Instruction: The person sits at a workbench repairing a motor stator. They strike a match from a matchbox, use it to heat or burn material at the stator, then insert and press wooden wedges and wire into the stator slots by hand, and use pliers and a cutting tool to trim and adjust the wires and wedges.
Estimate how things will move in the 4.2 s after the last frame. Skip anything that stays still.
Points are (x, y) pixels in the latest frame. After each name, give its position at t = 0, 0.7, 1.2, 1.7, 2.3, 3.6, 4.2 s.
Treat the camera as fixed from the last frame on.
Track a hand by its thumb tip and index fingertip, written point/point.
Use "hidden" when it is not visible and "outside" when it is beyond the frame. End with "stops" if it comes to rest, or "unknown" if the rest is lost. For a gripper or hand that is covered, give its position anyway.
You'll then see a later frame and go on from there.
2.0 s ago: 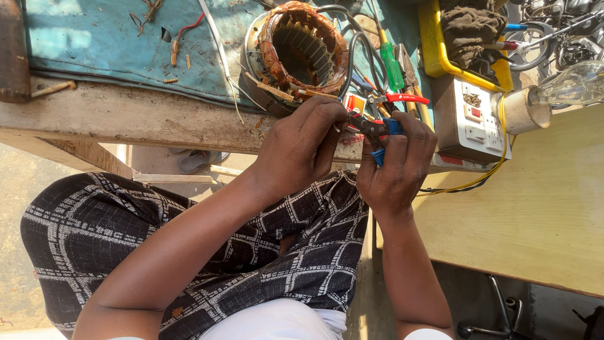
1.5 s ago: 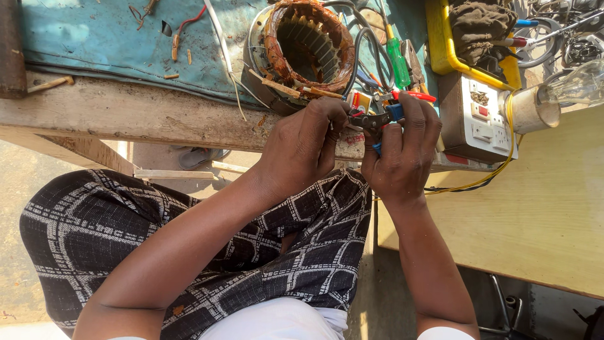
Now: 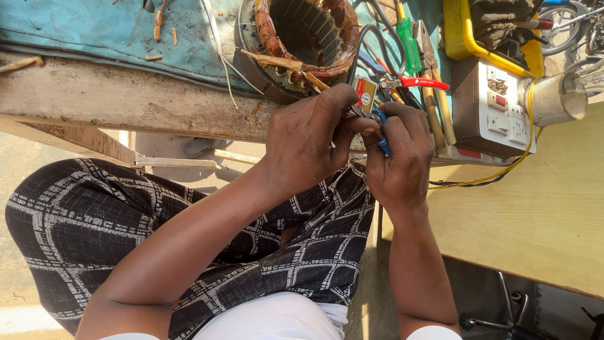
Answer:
blue-handled wire stripper: (379, 127) (376, 135) (375, 136) (375, 141) (434, 108) (378, 147) (396, 147)
left hand: (370, 120)/(352, 93) (364, 121)/(355, 100) (371, 121)/(355, 103) (365, 118)/(352, 107) (365, 122)/(345, 110) (350, 124)/(353, 110) (351, 128)/(356, 109)
right hand: (365, 125)/(381, 130) (363, 128)/(368, 122) (363, 129)/(363, 119) (362, 127)/(361, 120) (411, 103)/(393, 108) (361, 155)/(377, 157) (380, 144)/(383, 152)

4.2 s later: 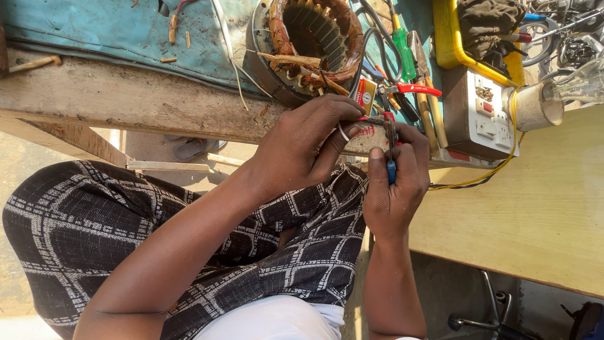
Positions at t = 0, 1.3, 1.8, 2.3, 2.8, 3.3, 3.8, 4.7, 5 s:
blue-handled wire stripper: (392, 149) (393, 128) (382, 118) (379, 118) (379, 123) (383, 123) (385, 125) (384, 153) (383, 154)
left hand: (350, 130)/(356, 112) (350, 116)/(341, 92) (348, 118)/(339, 97) (343, 123)/(340, 101) (343, 124)/(340, 103) (345, 121)/(340, 103) (348, 123)/(345, 103) (370, 132)/(362, 103) (374, 131)/(360, 106)
right hand: (376, 146)/(379, 154) (387, 131)/(396, 130) (377, 134)/(388, 124) (370, 127)/(390, 122) (372, 125)/(396, 122) (381, 134)/(404, 130) (374, 129)/(401, 132) (363, 140)/(370, 138) (365, 139)/(367, 135)

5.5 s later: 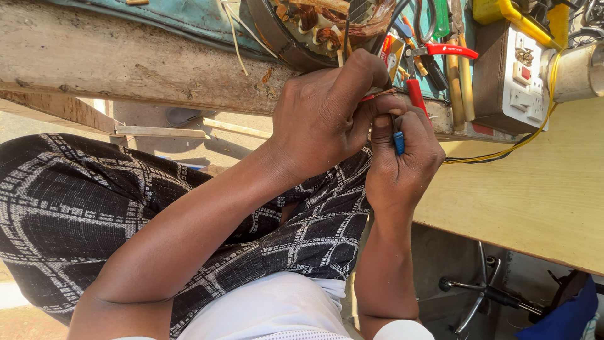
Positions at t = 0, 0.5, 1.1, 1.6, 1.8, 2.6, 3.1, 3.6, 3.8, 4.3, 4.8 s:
blue-handled wire stripper: (397, 132) (392, 133) (392, 130) (443, 54) (438, 25) stops
black cable with red and white leads: (386, 28) (386, 27) (378, 34) (375, 30) (380, 19) (384, 22) (386, 26) (394, 22) (396, 22) (402, 24) (403, 21)
left hand: (380, 102)/(376, 77) (372, 103)/(369, 84) (375, 97)/(366, 84) (387, 112)/(356, 71) (380, 116)/(362, 63) (355, 108)/(382, 76) (349, 112)/(380, 83) (352, 124)/(375, 92) (351, 121)/(381, 83) (367, 121)/(374, 99) (359, 118)/(380, 88)
right hand: (379, 110)/(381, 106) (377, 108)/(379, 107) (385, 103)/(380, 106) (428, 53)/(442, 74) (423, 39)/(447, 45) (384, 95)/(388, 92) (383, 95)/(393, 92) (382, 103)/(391, 98) (388, 107)/(398, 100) (398, 102)/(390, 107) (398, 102)/(400, 92)

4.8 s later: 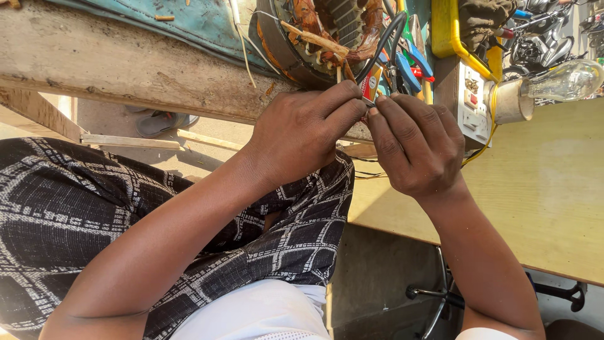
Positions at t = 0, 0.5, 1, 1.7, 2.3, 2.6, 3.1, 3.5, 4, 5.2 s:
left hand: (339, 132)/(359, 105) (345, 130)/(355, 112) (344, 125)/(357, 108) (340, 126)/(351, 111) (336, 126)/(353, 108) (334, 124)/(351, 107) (337, 125)/(353, 106) (333, 128)/(353, 105) (333, 126)/(352, 106) (286, 113)/(283, 85)
right hand: (374, 118)/(377, 109) (358, 135)/(368, 123) (363, 124)/(370, 118) (379, 124)/(372, 115) (375, 128)/(371, 123) (369, 120)/(379, 111) (369, 122)/(380, 112) (373, 126)/(385, 118) (377, 121)/(389, 115) (404, 143)/(423, 134)

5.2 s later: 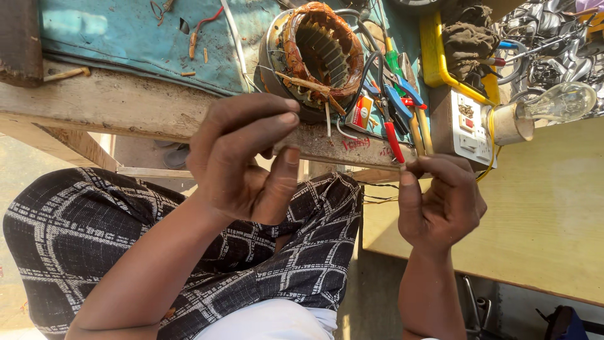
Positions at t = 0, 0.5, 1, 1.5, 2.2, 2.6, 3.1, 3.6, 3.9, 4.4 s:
left hand: (289, 142)/(284, 118) (293, 122)/(298, 109) (320, 141)/(325, 116) (324, 139)/(326, 121) (311, 134)/(312, 121) (336, 161)/(352, 133) (334, 164)/(349, 137) (345, 151)/(349, 135) (349, 145)/(351, 133) (354, 138)/(353, 132)
right hand: (404, 166)/(421, 157) (327, 148)/(340, 140) (357, 121)/(367, 119) (358, 136)/(370, 120) (362, 151)/(377, 138) (358, 144)/(363, 139) (363, 131)/(364, 122) (366, 134)/(364, 118) (367, 128)/(366, 119) (368, 137)/(369, 128)

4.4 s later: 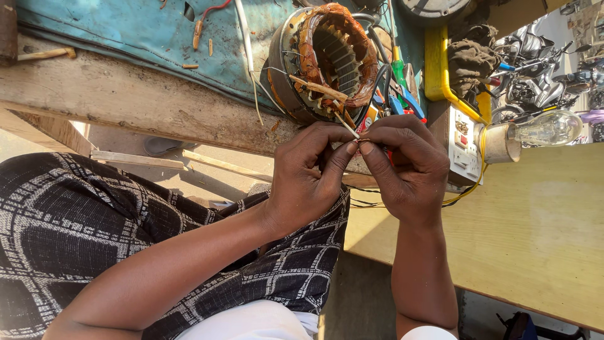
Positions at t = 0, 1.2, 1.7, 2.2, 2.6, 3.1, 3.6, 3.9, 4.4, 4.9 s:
black cable with red and white leads: (373, 93) (388, 85) (389, 83) (388, 82) (393, 83) (393, 82) (399, 81) stops
left hand: (352, 145)/(352, 139) (364, 140)/(372, 118) (367, 138)/(375, 119) (367, 138)/(375, 121) (369, 139)/(378, 119) (371, 140)/(382, 121) stops
right hand: (365, 145)/(368, 137) (381, 134)/(377, 138) (410, 126)/(407, 122) (391, 138)/(386, 126) (395, 135)/(403, 136) (397, 140)/(400, 128) (398, 146)/(401, 138) (404, 150)/(409, 127) (404, 135)/(407, 143) (398, 140)/(405, 132)

